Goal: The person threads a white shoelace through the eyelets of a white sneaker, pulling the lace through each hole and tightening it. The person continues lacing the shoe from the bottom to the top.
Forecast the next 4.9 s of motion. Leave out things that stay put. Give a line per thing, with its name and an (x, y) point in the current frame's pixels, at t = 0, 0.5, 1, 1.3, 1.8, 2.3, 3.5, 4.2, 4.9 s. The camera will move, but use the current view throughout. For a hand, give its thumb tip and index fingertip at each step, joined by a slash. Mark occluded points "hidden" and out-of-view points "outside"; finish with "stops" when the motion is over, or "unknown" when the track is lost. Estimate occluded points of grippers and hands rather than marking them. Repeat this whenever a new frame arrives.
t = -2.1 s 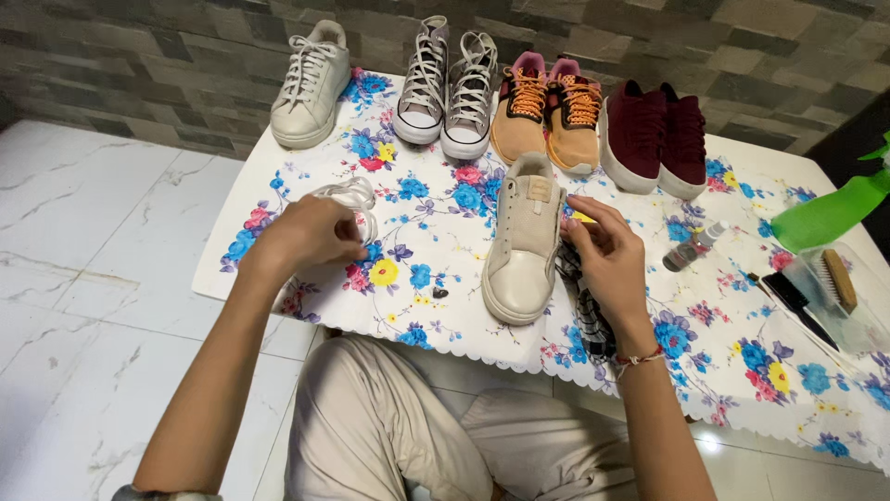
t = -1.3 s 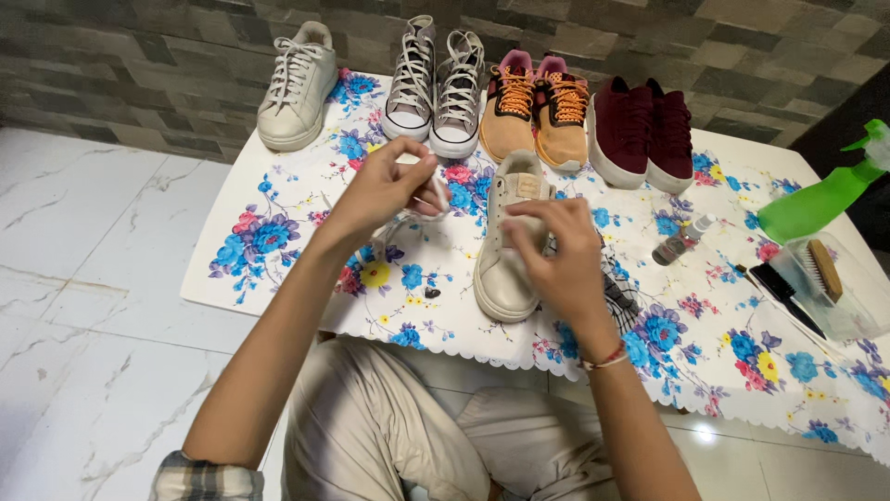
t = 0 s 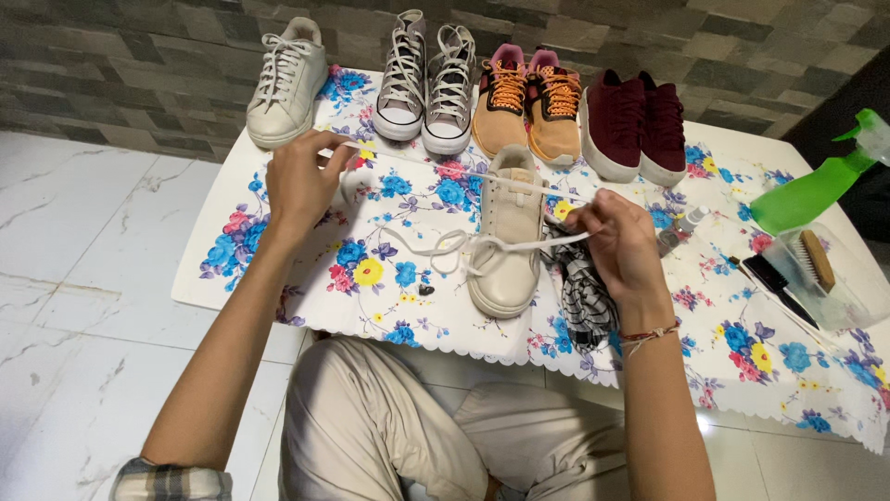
white shoelace: (459, 230) (458, 226) (442, 237) (437, 240) (447, 247) (448, 245) (415, 258) (364, 237) (364, 232)
left hand: (348, 148)/(353, 146) (327, 149)/(321, 154) (361, 171)/(360, 179) (340, 184)/(342, 175) (367, 185)/(350, 194) (413, 238)/(395, 247) (436, 219)/(440, 215) (470, 252)/(470, 251) (472, 248)/(468, 249)
right hand: (595, 193)/(587, 211) (641, 195)/(625, 180) (535, 201)/(530, 196) (498, 257)/(493, 249) (531, 280)/(531, 266) (516, 310)/(514, 305) (493, 307)/(488, 294) (532, 248)/(530, 240) (503, 255)/(496, 241)

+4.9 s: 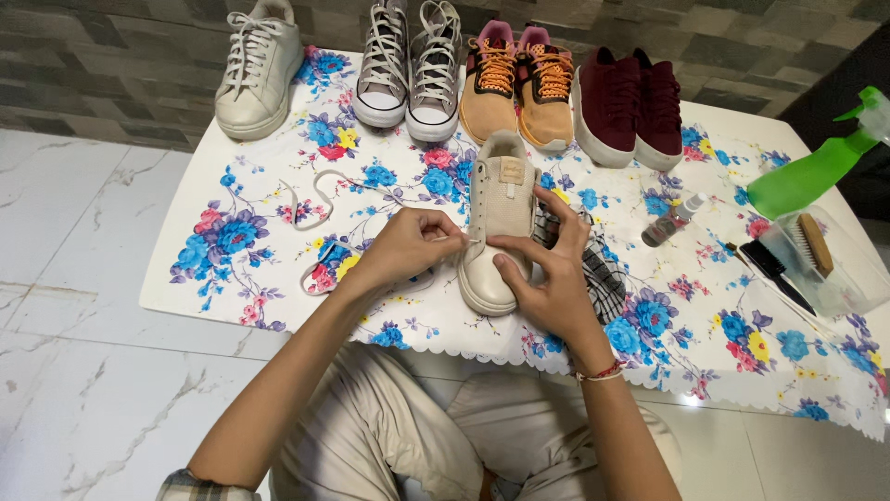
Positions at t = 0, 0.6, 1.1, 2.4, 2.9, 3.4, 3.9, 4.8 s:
white shoelace: (348, 230) (346, 231) (347, 232) (365, 237) (393, 216) (397, 212) (397, 213) (390, 205)
left hand: (463, 244)/(459, 244) (472, 241)/(464, 243) (477, 245)/(473, 245) (471, 231)/(470, 220) (521, 247)/(513, 241) (514, 248)/(512, 243) (515, 251)/(511, 250) (485, 215)/(484, 201)
right hand: (496, 253)/(488, 238) (494, 253)/(487, 240) (492, 250)/(486, 238) (535, 245)/(533, 239) (531, 249)/(532, 242) (521, 252)/(542, 238) (533, 253)/(544, 235) (540, 252)/(535, 246)

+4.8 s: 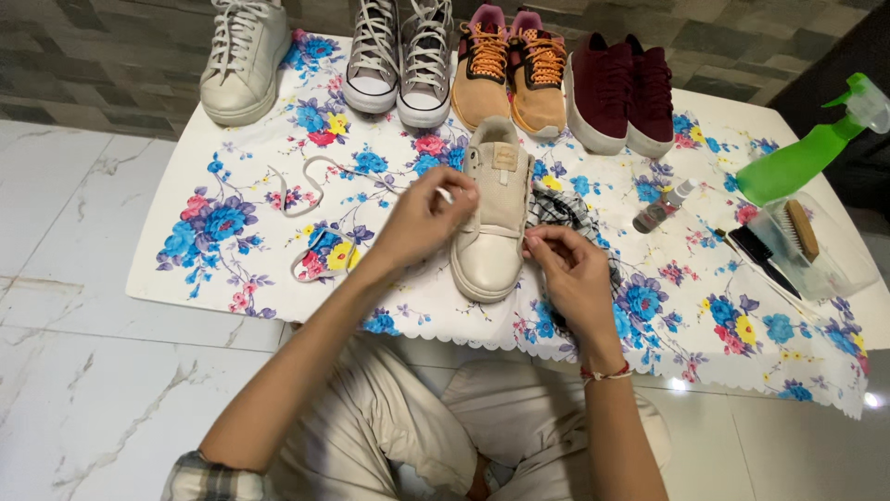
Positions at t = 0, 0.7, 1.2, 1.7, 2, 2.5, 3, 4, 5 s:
white shoelace: (382, 192) (462, 236) (473, 232) (458, 231) (456, 226) (456, 227) (456, 226) (457, 222) (445, 226)
left hand: (478, 201)/(477, 188) (488, 201)/(463, 178) (484, 197)/(466, 185) (446, 241)/(448, 246) (436, 220)/(440, 243) (417, 226)/(418, 235) (396, 219)/(392, 227) (423, 113)/(423, 114) (424, 153)/(435, 155)
right hand: (533, 239)/(529, 233) (618, 236)/(613, 232) (680, 250)/(675, 249) (557, 247)/(551, 233) (532, 236)/(527, 222) (566, 234)/(552, 223) (660, 213)/(649, 206) (592, 160)/(582, 161) (536, 242)/(532, 237)

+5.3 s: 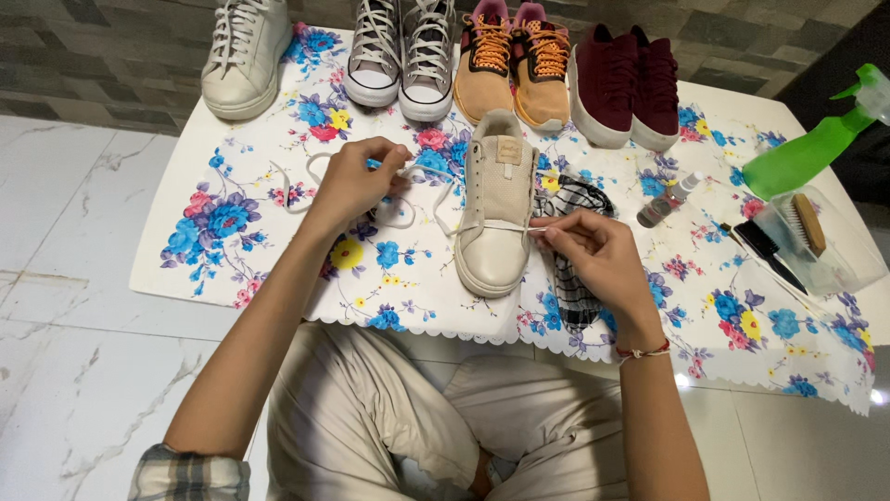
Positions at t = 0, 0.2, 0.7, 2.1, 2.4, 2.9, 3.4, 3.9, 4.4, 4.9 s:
white shoelace: (439, 213) (443, 212) (445, 219) (400, 186) (491, 201) (465, 195) (474, 204) (450, 209) (416, 202) (405, 197)
left hand: (407, 149)/(410, 162) (401, 183)/(382, 169) (404, 102)/(402, 102) (534, 206)/(551, 181) (508, 195)/(504, 193) (434, 176)/(438, 196) (466, 186)/(481, 176) (481, 221)/(500, 190) (495, 233)/(467, 223) (477, 222)/(470, 215)
right hand: (549, 235)/(544, 234) (566, 225)/(561, 227) (576, 213)/(557, 225) (540, 202)/(535, 195) (553, 210)/(543, 208) (608, 216)/(601, 217) (583, 193)/(581, 187) (496, 217)/(496, 207) (503, 220)/(502, 204) (496, 215)/(502, 213)

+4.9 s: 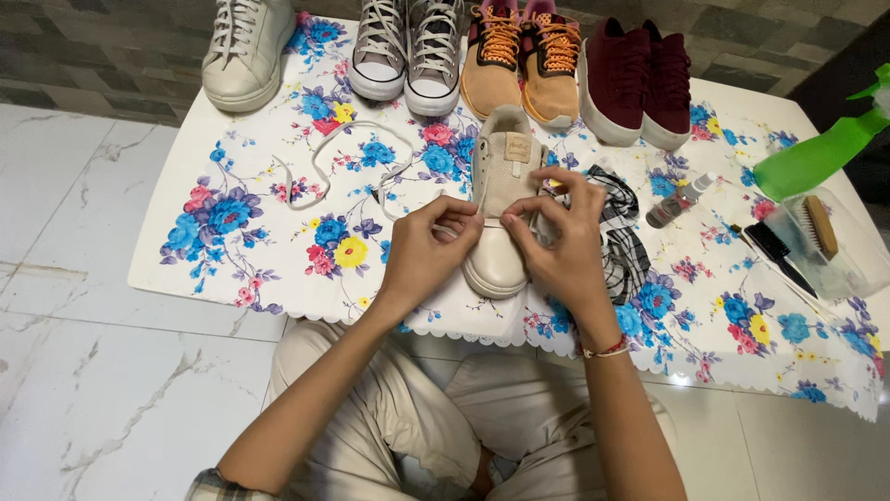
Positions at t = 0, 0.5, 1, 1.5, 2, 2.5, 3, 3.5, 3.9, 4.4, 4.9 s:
white shoelace: (410, 195) (403, 190) (399, 185) (397, 183) (456, 215) (432, 201) (416, 197) (403, 190) (405, 196) (416, 213) (391, 186)
left hand: (484, 221)/(476, 213) (476, 219)/(474, 210) (477, 221)/(473, 210) (472, 211)/(475, 204) (451, 211)/(458, 210) (375, 179)/(381, 179) (275, 143)/(283, 143) (179, 121)/(189, 127) (200, 91)/(200, 102) (407, 135)/(411, 132) (509, 190)/(511, 170)
right hand: (504, 214)/(510, 212) (492, 211)/(492, 207) (486, 211)/(491, 213) (484, 210)/(486, 211) (582, 202)/(574, 198) (513, 255)/(550, 199) (518, 259)/(544, 220) stops

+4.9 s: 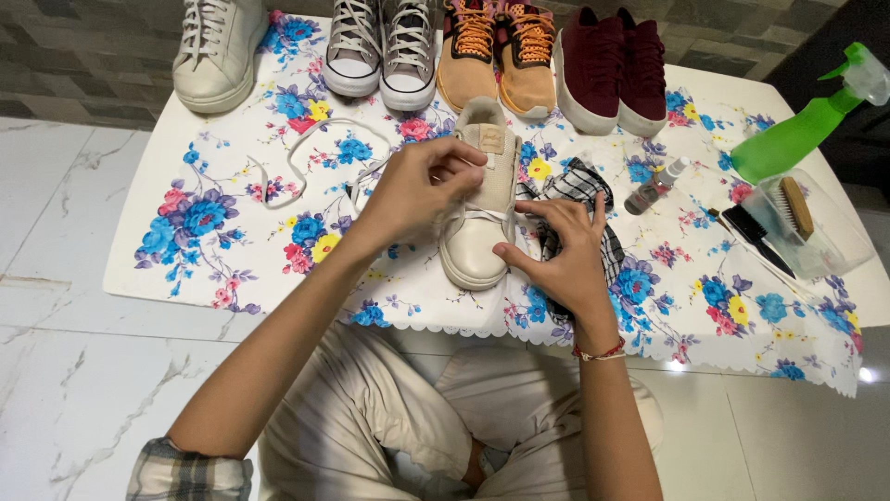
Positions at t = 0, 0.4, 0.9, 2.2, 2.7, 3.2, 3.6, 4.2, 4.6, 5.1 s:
white shoelace: (364, 181) (371, 177) (371, 177) (381, 188) (382, 185) (454, 215) (466, 208) (476, 205) stops
left hand: (482, 181)/(484, 161) (499, 183)/(500, 183) (499, 192)/(505, 182) (513, 190)/(505, 198) (521, 194)/(511, 196) (479, 174)/(448, 162) (467, 172)/(448, 162) (458, 171)/(448, 165) (459, 175)/(449, 162) (465, 175)/(451, 163)
right hand: (495, 249)/(517, 208) (496, 246)/(517, 207) (500, 212)/(518, 207) (509, 212)/(513, 204) (525, 200)/(522, 192) (563, 188)/(555, 186) (629, 174)/(622, 164) (680, 159)/(672, 159) (615, 157)/(621, 151) (520, 185)/(518, 203)

